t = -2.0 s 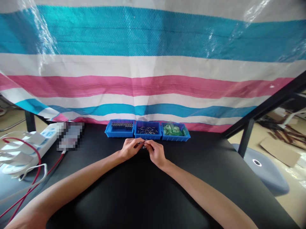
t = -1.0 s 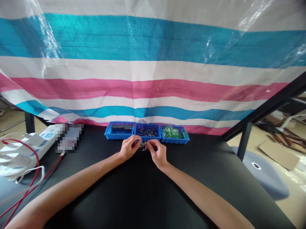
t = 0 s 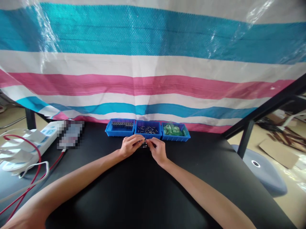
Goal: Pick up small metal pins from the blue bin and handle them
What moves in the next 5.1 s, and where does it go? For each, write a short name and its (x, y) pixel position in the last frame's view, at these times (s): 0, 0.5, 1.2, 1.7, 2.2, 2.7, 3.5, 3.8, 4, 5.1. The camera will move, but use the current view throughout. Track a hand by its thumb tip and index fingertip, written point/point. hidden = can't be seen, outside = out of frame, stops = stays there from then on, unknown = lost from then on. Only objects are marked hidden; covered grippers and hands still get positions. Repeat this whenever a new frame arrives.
small metal pin: (145, 140) (145, 139) (147, 140) (144, 140) (145, 139) (146, 140) (146, 139) (145, 139) (145, 140) (152, 135)
right hand: (147, 140)/(145, 145) (147, 140)/(146, 145) (149, 140)/(148, 143) (146, 142)/(145, 142) (148, 140)/(146, 144) (148, 140)/(148, 144) (149, 140)/(146, 139) (148, 142)/(144, 139) (147, 142)/(145, 139) (153, 135)/(151, 137)

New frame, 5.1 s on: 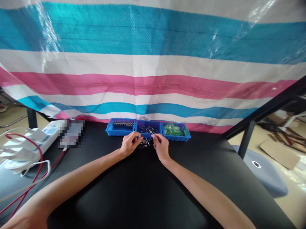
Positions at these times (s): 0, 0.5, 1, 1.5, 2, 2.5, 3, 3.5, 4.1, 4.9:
right hand: (154, 135)/(152, 137) (148, 141)/(146, 141) (142, 147)/(141, 148) (146, 143)/(144, 146) (149, 140)/(146, 139) stops

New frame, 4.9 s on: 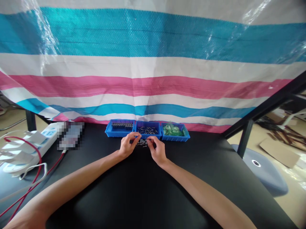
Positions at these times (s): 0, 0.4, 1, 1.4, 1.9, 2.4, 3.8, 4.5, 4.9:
left hand: (139, 138)/(138, 135) (140, 138)/(140, 136) (141, 139)/(140, 136) (140, 140)/(138, 138) (140, 140)/(140, 139) (143, 141)/(145, 140) stops
right hand: (148, 141)/(147, 140) (148, 141)/(147, 140) (148, 141)/(146, 141) (148, 141)/(146, 141) (149, 141)/(147, 141) (149, 142)/(148, 142) (148, 140)/(148, 146) (148, 142)/(154, 152) (149, 141)/(150, 149)

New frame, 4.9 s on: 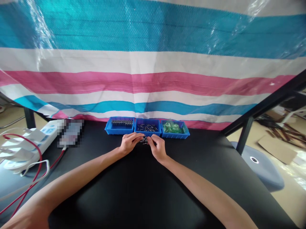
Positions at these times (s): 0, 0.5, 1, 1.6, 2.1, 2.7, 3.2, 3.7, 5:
right hand: (148, 138)/(150, 146) (146, 140)/(144, 137) (146, 140)/(144, 142) (148, 138)/(147, 140) (148, 138)/(147, 140) (147, 139)/(146, 141) (147, 139)/(144, 138) stops

